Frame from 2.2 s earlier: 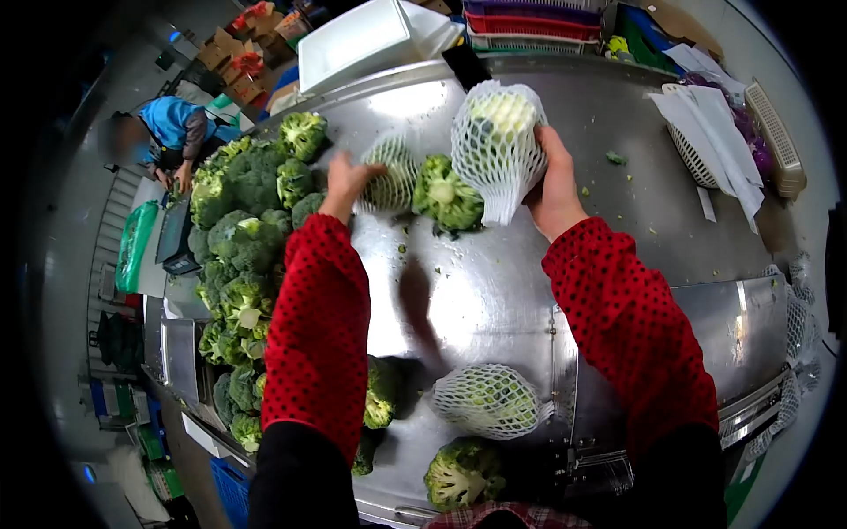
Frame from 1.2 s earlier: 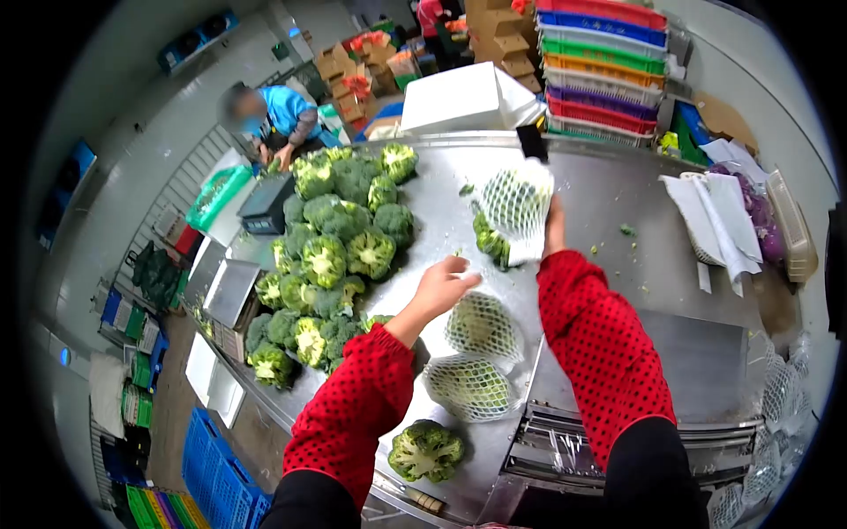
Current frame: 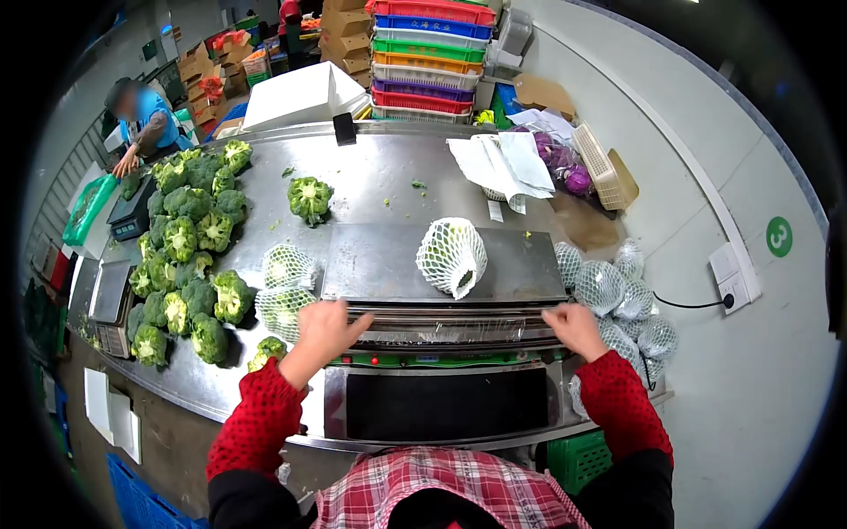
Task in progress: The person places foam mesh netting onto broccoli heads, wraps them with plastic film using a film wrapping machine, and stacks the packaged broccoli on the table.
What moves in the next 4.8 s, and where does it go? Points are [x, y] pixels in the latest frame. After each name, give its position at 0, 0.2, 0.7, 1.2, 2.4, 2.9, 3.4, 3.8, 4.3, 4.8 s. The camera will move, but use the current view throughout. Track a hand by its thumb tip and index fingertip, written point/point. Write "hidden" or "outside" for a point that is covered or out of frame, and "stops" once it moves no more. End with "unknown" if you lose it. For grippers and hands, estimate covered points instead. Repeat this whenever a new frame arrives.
broccoli head in white foam net: [451, 255] [451, 255] [451, 255] [451, 256] [482, 418] hidden hidden hidden [422, 448] [660, 323]
clear plastic wrapping film: [457, 327] [450, 330] [445, 220] [451, 253] hidden hidden hidden hidden [451, 338] [451, 338]
left hand: [375, 312]/[350, 310] [381, 327]/[356, 333] [377, 212]/[365, 194] [423, 257]/[437, 226] [439, 395]/[435, 392] unknown
right hand: [539, 311]/[547, 317] [523, 324]/[536, 330] [532, 197]/[525, 206] [488, 262]/[477, 246] [530, 421]/[527, 425] unknown

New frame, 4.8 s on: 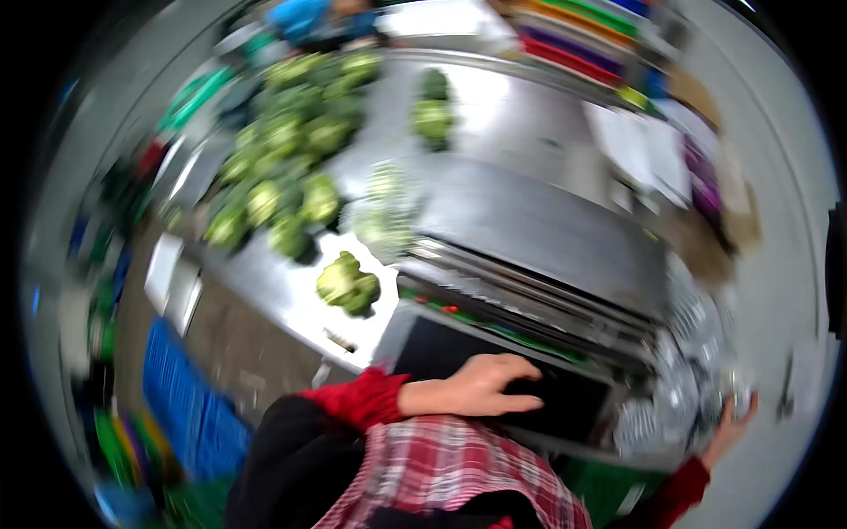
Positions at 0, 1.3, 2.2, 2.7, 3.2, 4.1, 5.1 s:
broccoli head in white foam net: [383, 229] [373, 190] [550, 234] [556, 234] [556, 234] [558, 256] [462, 424]
clear plastic wrapping film: [539, 316] [539, 316] [535, 311] [533, 308] [533, 311] [564, 259] [473, 432]
left hand: [532, 401]/[538, 370] [337, 164]/[342, 162] [528, 187]/[529, 210] [459, 268]/[429, 265] [425, 252]/[409, 270] [518, 266]/[532, 228] [370, 393]/[370, 415]
right hand: [727, 396]/[743, 388] [650, 378]/[676, 357] [576, 223]/[580, 206] [616, 325]/[627, 341] [674, 345]/[672, 368] [589, 277]/[589, 244] [571, 434]/[557, 450]

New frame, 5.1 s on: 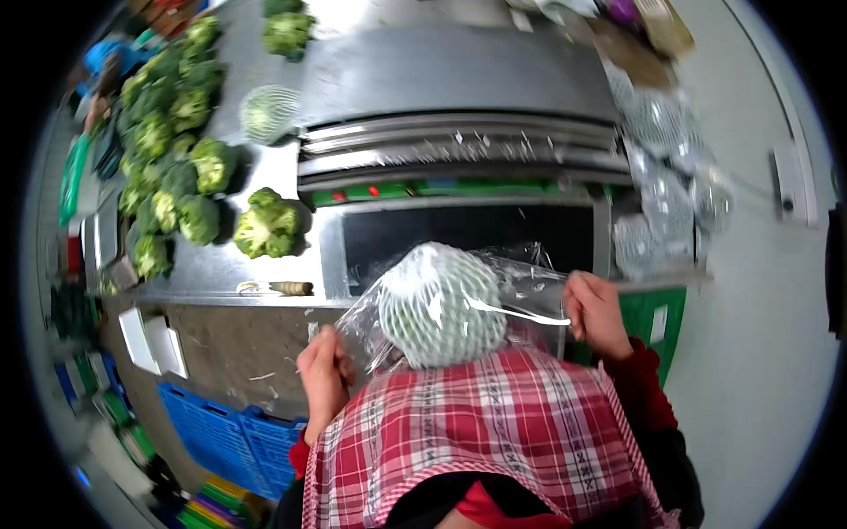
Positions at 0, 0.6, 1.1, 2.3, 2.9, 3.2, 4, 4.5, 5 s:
broccoli head in white foam net: [271, 114] [271, 114] [271, 114] [301, 102] [460, 58] [478, 67] [478, 67] [465, 61] [459, 211]
broccoli head in white foam net: [441, 307] [519, 400] [544, 301] [701, 126] [715, 143] stops
clear plastic wrapping film: [463, 311] [471, 153] [471, 153] [471, 153] [471, 153] [471, 153] [481, 56] [463, 75] [459, 208]
left hand: [332, 323]/[344, 347] [558, 372]/[566, 332] [542, 282]/[554, 265] [275, 95]/[261, 102] [440, 65]/[413, 54] [364, 135]/[333, 137] outside [417, 42]/[444, 3] [413, 203]/[408, 199]
right hand: [570, 270]/[562, 293] [505, 315]/[501, 300] [646, 317]/[621, 277] [696, 110]/[705, 97] [458, 29]/[477, 0] [579, 91]/[590, 92] [592, 32]/[582, 38] [529, 62]/[510, 23] [506, 254]/[502, 217]

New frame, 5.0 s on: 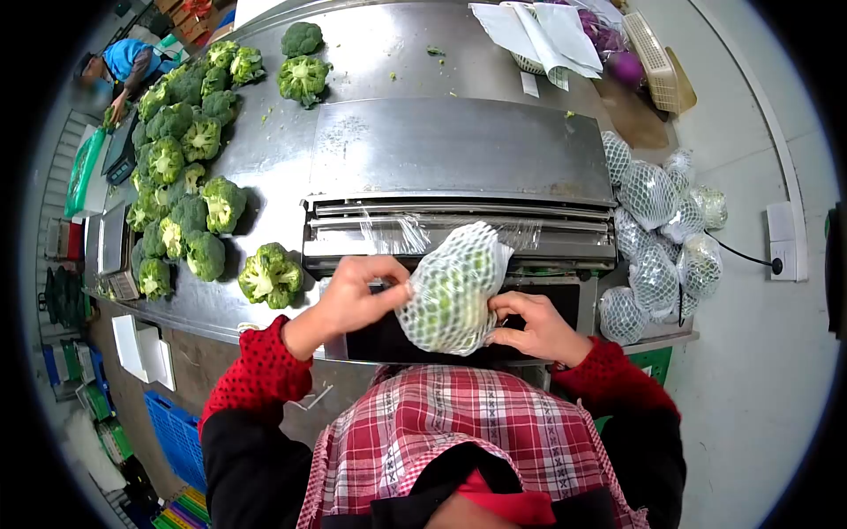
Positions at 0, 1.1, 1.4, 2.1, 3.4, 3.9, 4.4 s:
broccoli head in white foam net: [453, 291] [458, 130] [453, 140] [483, 158] [434, 144] stops
clear plastic wrapping film: [453, 284] [459, 130] [454, 147] [478, 167] [449, 230] [423, 110] [429, 156]
left hand: [410, 295]/[406, 289] [411, 175]/[396, 98] [404, 172]/[391, 128] [384, 121]/[396, 126] [366, 229]/[353, 235] [283, 47]/[284, 54] [395, 123]/[413, 92]
right hand: [490, 340]/[490, 306] [536, 161]/[521, 110] [520, 146]/[511, 127] [556, 140]/[544, 155] [527, 229]/[542, 240] [588, 80]/[571, 89] [493, 140]/[472, 103]

